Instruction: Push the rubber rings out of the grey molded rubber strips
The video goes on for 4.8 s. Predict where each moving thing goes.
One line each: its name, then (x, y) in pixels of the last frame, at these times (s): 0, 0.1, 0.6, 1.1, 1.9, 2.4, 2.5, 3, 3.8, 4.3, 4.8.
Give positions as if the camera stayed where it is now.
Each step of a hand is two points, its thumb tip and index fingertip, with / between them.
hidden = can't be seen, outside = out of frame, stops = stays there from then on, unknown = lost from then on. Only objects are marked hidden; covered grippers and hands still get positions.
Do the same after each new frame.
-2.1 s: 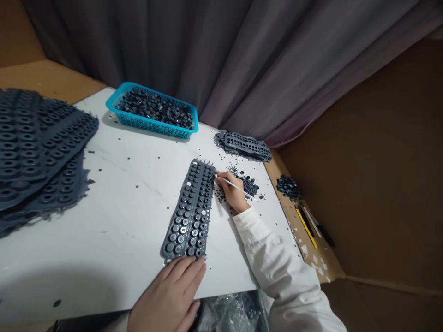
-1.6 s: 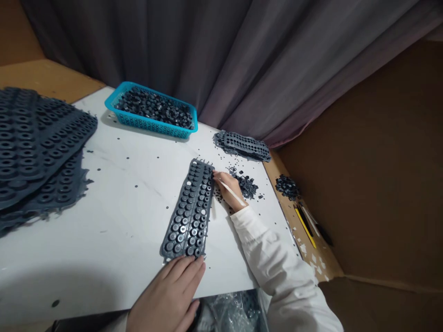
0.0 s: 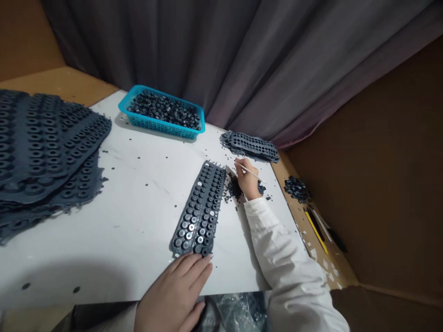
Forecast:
thin white stick tool: (248, 172) (253, 181) (247, 295) (237, 312) (248, 284) (251, 282) (251, 275) (250, 270) (249, 272) (250, 286) (292, 263)
left hand: (192, 292)/(214, 267) (186, 299)/(212, 272) (177, 294)/(201, 274) (181, 292)/(199, 270) (180, 294)/(200, 273) (184, 289)/(200, 271) (186, 274)/(196, 263) (193, 248)/(194, 246) (194, 248)/(193, 248) (194, 248)/(192, 249) (190, 269)/(197, 260)
right hand: (236, 163)/(235, 165) (237, 171)/(236, 171) (207, 269)/(202, 267) (205, 271)/(202, 271) (219, 243)/(213, 241) (211, 267)/(208, 264) (212, 263)/(210, 261) (211, 264)/(210, 261) (210, 263)/(208, 260) (212, 261)/(207, 262) (248, 226)/(246, 223)

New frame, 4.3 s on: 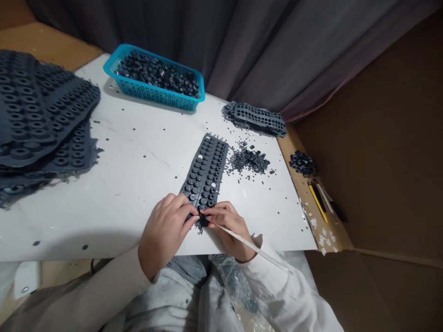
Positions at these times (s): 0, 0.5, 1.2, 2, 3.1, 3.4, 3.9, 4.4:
thin white stick tool: (249, 245) (293, 226) (248, 248) (244, 244) (243, 229) (246, 224) (242, 224) (245, 206)
left hand: (195, 215)/(194, 217) (192, 233)/(198, 225) (189, 248)/(202, 237) stops
right hand: (212, 225)/(207, 226) (249, 194)/(248, 192) (211, 223)/(207, 223) (222, 207)/(214, 204) (211, 206)/(207, 207) (221, 193)/(214, 192) (217, 194)/(210, 193) (216, 190)/(213, 192)

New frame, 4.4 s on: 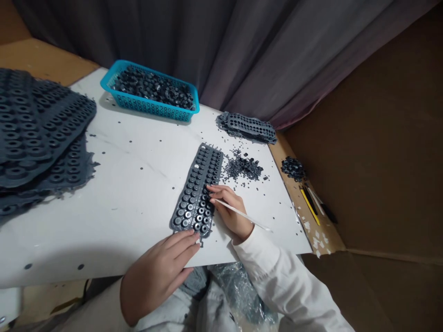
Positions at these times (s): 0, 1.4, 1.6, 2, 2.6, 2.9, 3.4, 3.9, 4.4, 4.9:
grey molded rubber strip: (200, 188) (191, 175) (197, 174) stops
thin white stick tool: (242, 214) (264, 184) (252, 190) (231, 193) (229, 192) (231, 190) (226, 200) (244, 180) (233, 180) (232, 182)
left hand: (185, 262)/(200, 247) (201, 125)/(200, 124) (203, 156)/(202, 152) (189, 271)/(202, 235) (200, 272)/(205, 230) (203, 272)/(202, 232) (202, 273)/(205, 230) (201, 272)/(204, 236) (189, 238)/(202, 219) (187, 238)/(200, 223)
right hand: (213, 199)/(210, 202) (241, 168)/(239, 169) (230, 178)/(227, 179) (210, 179)/(205, 180) (207, 178)/(204, 178) (207, 177)/(204, 178) (210, 172)/(203, 171) (228, 162)/(226, 163) (209, 170)/(207, 171) (209, 170)/(207, 172)

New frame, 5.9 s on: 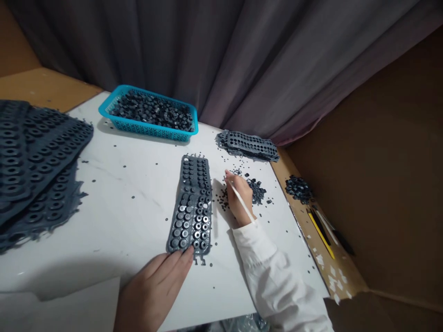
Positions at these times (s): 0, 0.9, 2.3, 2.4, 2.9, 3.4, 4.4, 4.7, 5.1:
thin white stick tool: (242, 201) (230, 210) (280, 183) (284, 183) (287, 183) (228, 209) (229, 204) (226, 204) (226, 209)
left hand: (176, 315)/(191, 261) outside/(196, 265) outside/(199, 268) outside/(197, 268) outside/(197, 266) outside/(197, 267) (186, 316)/(194, 265) (192, 317)/(195, 265) outside/(196, 263)
right hand: (228, 181)/(223, 182) (207, 197)/(205, 196) (251, 178)/(251, 182) (254, 178)/(253, 182) (252, 179)/(251, 181) (208, 197)/(204, 196) (208, 193)/(204, 193) stops

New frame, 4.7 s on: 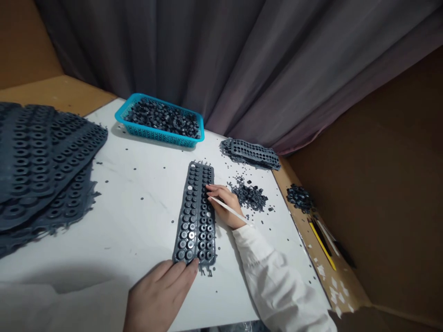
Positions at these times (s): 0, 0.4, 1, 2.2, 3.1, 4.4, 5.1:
thin white stick tool: (230, 209) (229, 214) (233, 203) (230, 195) (231, 194) (235, 198) (269, 180)
left hand: (194, 322)/(198, 268) outside/(199, 267) (186, 288)/(199, 271) outside/(201, 272) outside/(207, 269) outside/(210, 271) outside/(204, 272)
right hand: (210, 198)/(208, 198) (211, 195)/(206, 196) (213, 192)/(210, 192) (213, 186)/(210, 187) (215, 183)/(212, 183) (219, 181)/(214, 177) (239, 181)/(240, 184)

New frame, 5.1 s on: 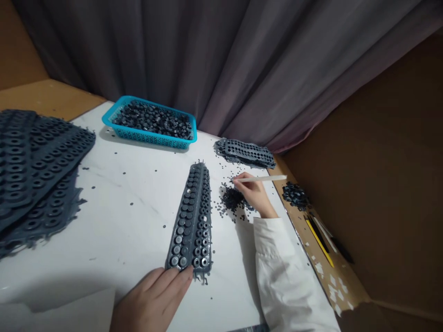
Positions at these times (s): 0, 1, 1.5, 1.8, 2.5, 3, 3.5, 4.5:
thin white stick tool: (262, 179) (234, 196) (227, 200) (239, 183) (260, 169) (234, 188) (229, 190) (257, 168)
left hand: outside/(197, 278) (180, 301)/(195, 281) (180, 302)/(196, 281) (182, 301)/(195, 279) (183, 308)/(195, 281) (190, 321)/(196, 282) (181, 304)/(194, 281) (191, 321)/(196, 280)
right hand: (233, 181)/(234, 184) (210, 188)/(209, 188) (210, 184)/(205, 185) (222, 175)/(221, 176) (233, 176)/(234, 179) (208, 182)/(208, 184) (208, 182)/(205, 183) (232, 174)/(233, 177)

